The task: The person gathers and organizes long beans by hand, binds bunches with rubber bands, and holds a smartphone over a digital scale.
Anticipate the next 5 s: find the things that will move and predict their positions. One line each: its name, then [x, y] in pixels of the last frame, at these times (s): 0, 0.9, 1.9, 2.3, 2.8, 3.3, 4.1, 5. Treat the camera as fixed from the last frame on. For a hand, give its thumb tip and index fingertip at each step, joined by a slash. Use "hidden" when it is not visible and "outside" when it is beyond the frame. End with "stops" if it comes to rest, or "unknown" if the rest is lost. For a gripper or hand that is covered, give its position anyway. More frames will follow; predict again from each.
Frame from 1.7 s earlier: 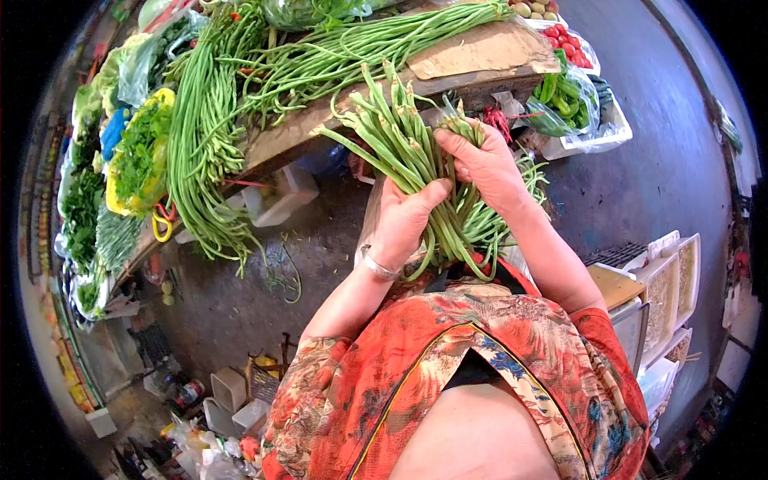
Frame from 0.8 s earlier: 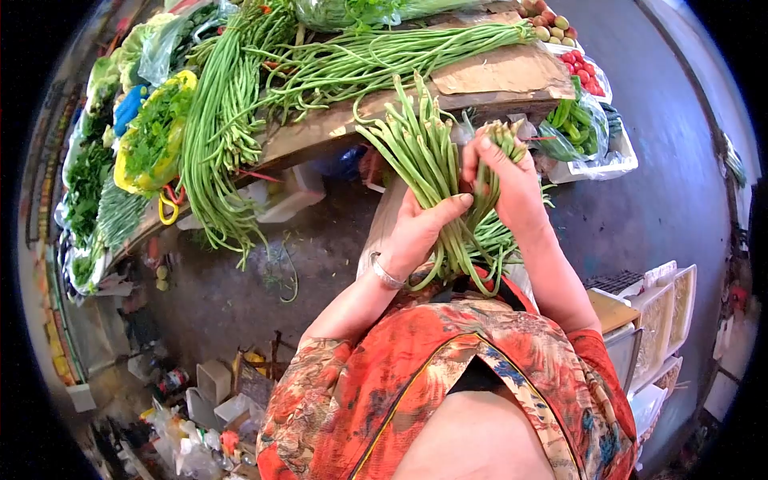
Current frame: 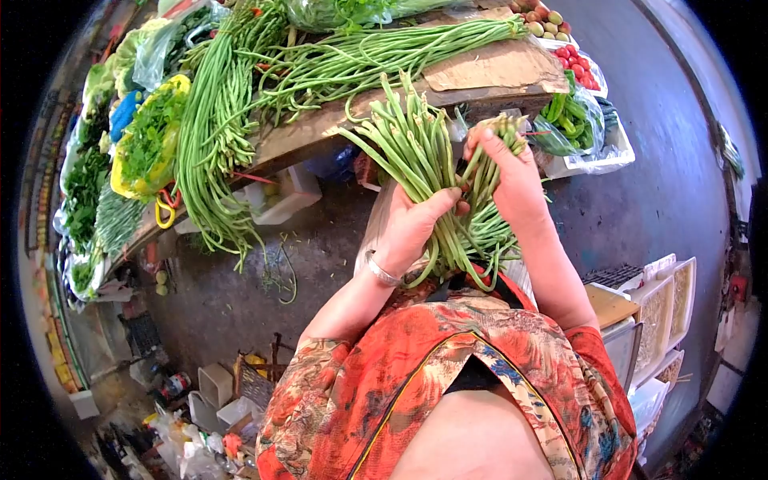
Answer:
aligned bunch of long beans: [492, 158] [489, 152] [501, 148] [497, 153] [493, 171] [497, 161] [525, 166] [509, 163]
loose handful of long beans: [424, 170] [435, 168] [440, 171] [431, 171] [432, 172] [438, 177] stops
left hand: [452, 192]/[453, 170] [467, 197]/[465, 175] [465, 205]/[466, 181] [466, 198]/[460, 180] [464, 195]/[460, 179] [464, 204]/[465, 182] [465, 202]/[466, 188] [475, 208]/[469, 191]
right hand: [482, 131]/[481, 134] [468, 146]/[463, 127] [478, 124]/[481, 125] [487, 127]/[483, 130] [474, 148]/[472, 141] [480, 145]/[475, 140] [519, 126]/[511, 112] [497, 135]/[484, 123]

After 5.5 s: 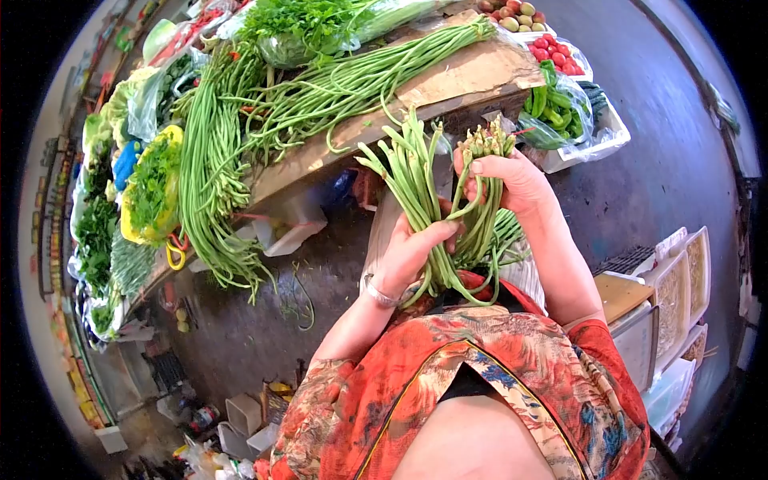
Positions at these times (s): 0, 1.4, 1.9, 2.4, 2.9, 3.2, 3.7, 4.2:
aligned bunch of long beans: [484, 182] [472, 179] [477, 184] [466, 196] [493, 185] [499, 180] [487, 205] [502, 204]
loose handful of long beans: [419, 197] [422, 196] [420, 200] [424, 196] [423, 185] [431, 181] [431, 195] [370, 189]
left hand: [452, 223]/[448, 205] [456, 220]/[449, 193] [454, 220]/[446, 194] [452, 218]/[449, 191] [452, 216]/[450, 184] [456, 216]/[458, 189] [463, 219]/[461, 201] [408, 204]/[407, 195]
right hand: [472, 163]/[455, 152] [449, 170]/[450, 160] [462, 167]/[461, 159] [442, 193]/[444, 177] [475, 172]/[477, 158] [482, 169]/[478, 153] [471, 203]/[475, 186] [543, 159]/[536, 159]

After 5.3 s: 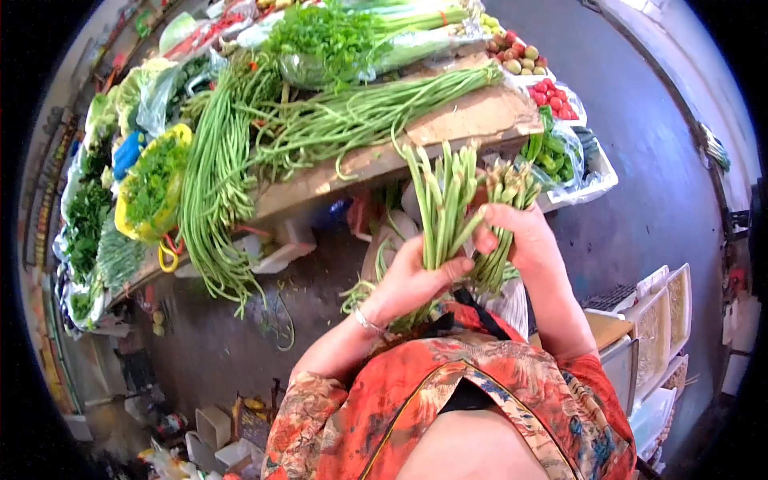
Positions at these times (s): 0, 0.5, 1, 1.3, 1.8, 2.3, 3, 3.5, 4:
aligned bunch of long beans: [504, 218] [513, 222] [504, 222] [498, 220] [495, 222] [608, 214] [613, 332] [627, 268] [631, 322]
loose handful of long beans: [440, 230] [455, 223] [429, 215] [436, 217] [414, 214] [391, 222] [381, 231] [389, 237] [392, 231]
left hand: [468, 266]/[468, 244] [484, 254]/[485, 240] [457, 235]/[462, 225] [466, 237]/[470, 230] [441, 224]/[444, 218] [416, 233]/[420, 225] [410, 246]/[411, 240] [416, 248]/[420, 240] [424, 246]/[423, 236]
right hand: [487, 210]/[472, 179] [474, 221]/[474, 213] [476, 204]/[478, 199] [471, 207]/[471, 199] [477, 205]/[475, 191] [692, 177]/[682, 164] [574, 359]/[578, 342] [567, 352]/[573, 335] [655, 303]/[654, 283]

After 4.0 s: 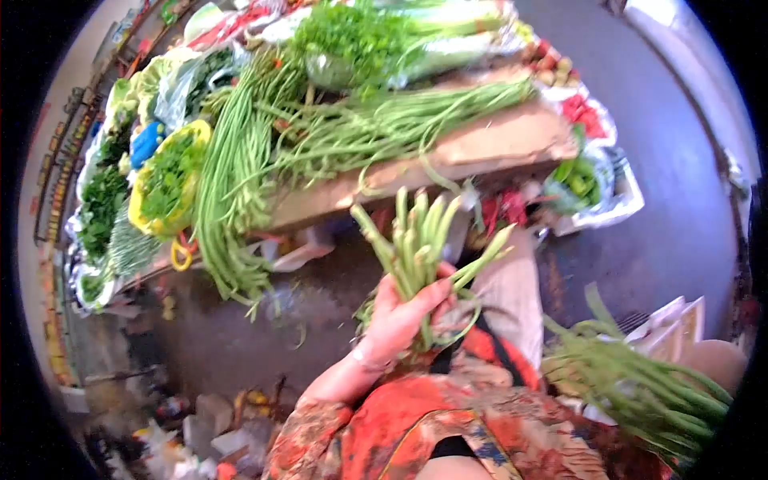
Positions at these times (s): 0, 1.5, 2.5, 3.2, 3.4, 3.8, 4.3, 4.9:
aligned bunch of long beans: [642, 390] [529, 263] [535, 278] [539, 276] [545, 272] [526, 265] [505, 275] [526, 271]
loose handful of long beans: [415, 264] [446, 266] [434, 257] [441, 260] [438, 258] [451, 265] [450, 267] [459, 272]
left hand: [448, 284]/[447, 271] [472, 290]/[475, 279] [462, 273]/[462, 268] [466, 273]/[467, 267] [466, 273]/[468, 268] [477, 285]/[480, 279] [475, 283]/[480, 285] [484, 285]/[489, 282]
right hand: [668, 375]/[672, 353] [513, 234]/[514, 225] [514, 258]/[518, 241] [523, 262]/[521, 253] [526, 253]/[529, 245] [500, 259]/[504, 247] [470, 283]/[482, 257] [501, 259]/[508, 231]

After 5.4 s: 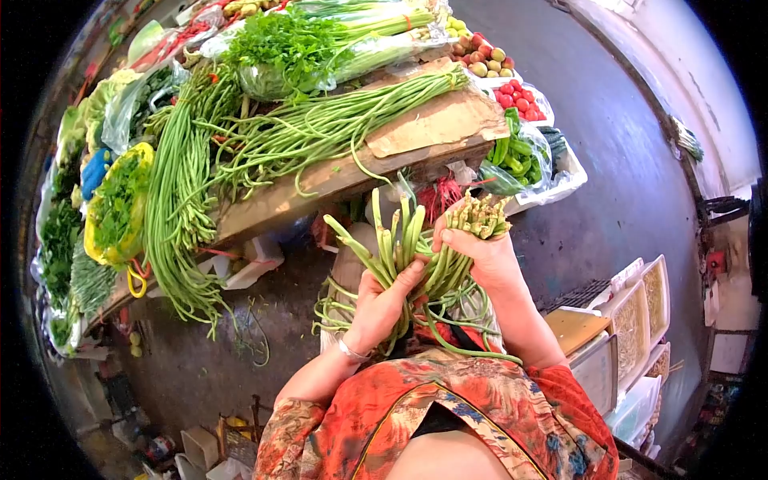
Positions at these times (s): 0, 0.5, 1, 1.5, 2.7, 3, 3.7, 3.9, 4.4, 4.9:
aligned bunch of long beans: [463, 242] [463, 246] [461, 244] [464, 249] [463, 243] [458, 244] [448, 249] [445, 251] [448, 248] [450, 246]
loose handful of long beans: [394, 257] [403, 267] [388, 268] [383, 270] [379, 244] [395, 249] [414, 246] [403, 243] [383, 244] [395, 250]
left hand: [418, 261]/[423, 254] [433, 279]/[437, 262] [420, 267]/[428, 257] [416, 265]/[421, 259] [414, 254]/[411, 249] [424, 266]/[418, 261] [424, 267]/[426, 245] [419, 265]/[423, 247] [407, 256]/[410, 251] [421, 257]/[419, 255]
right hand: [444, 237]/[445, 218] [441, 253]/[435, 221] [452, 240]/[443, 215] [444, 257]/[441, 236] [449, 244]/[443, 231] [442, 239]/[439, 224] [431, 252]/[430, 226] [433, 247]/[435, 221] [432, 243]/[428, 216] [429, 249]/[432, 221]

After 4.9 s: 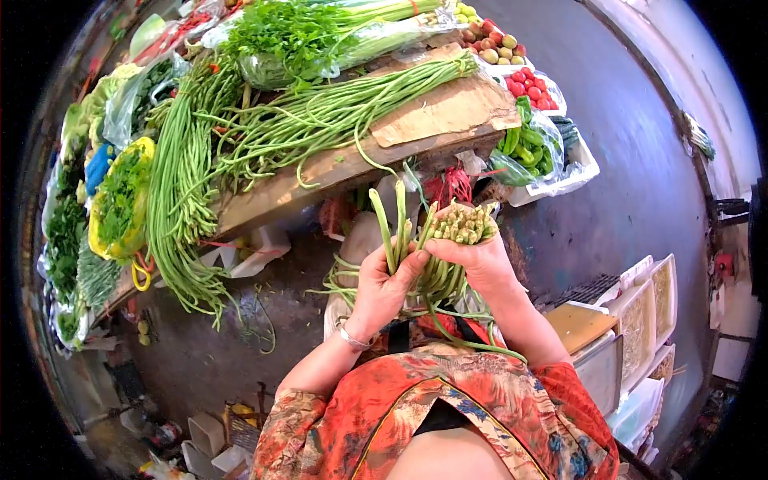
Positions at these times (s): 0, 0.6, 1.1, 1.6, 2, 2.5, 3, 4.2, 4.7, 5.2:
aligned bunch of long beans: [454, 244] [461, 247] [458, 250] [456, 256] [464, 252] [464, 257] [462, 260] [429, 284] [422, 257] [425, 259]
loose handful of long beans: [397, 246] [409, 246] [406, 243] [407, 249] [413, 255] [424, 271] hidden hidden hidden hidden
left hand: [424, 254]/[422, 251] [422, 262]/[427, 260] [420, 261]/[429, 263] [422, 271]/[428, 276] [426, 278]/[424, 267] [434, 296]/[432, 290] [468, 307]/[439, 201] [447, 314]/[456, 278] [445, 284]/[442, 258] [445, 289]/[447, 255]
right hand: [432, 247]/[435, 217] [440, 241]/[445, 214] [432, 265]/[426, 231] [432, 275]/[426, 248] [441, 263]/[440, 237] [448, 276]/[445, 247] [435, 282]/[437, 249] [422, 260]/[426, 256] [437, 283]/[440, 264] [453, 253]/[451, 244]

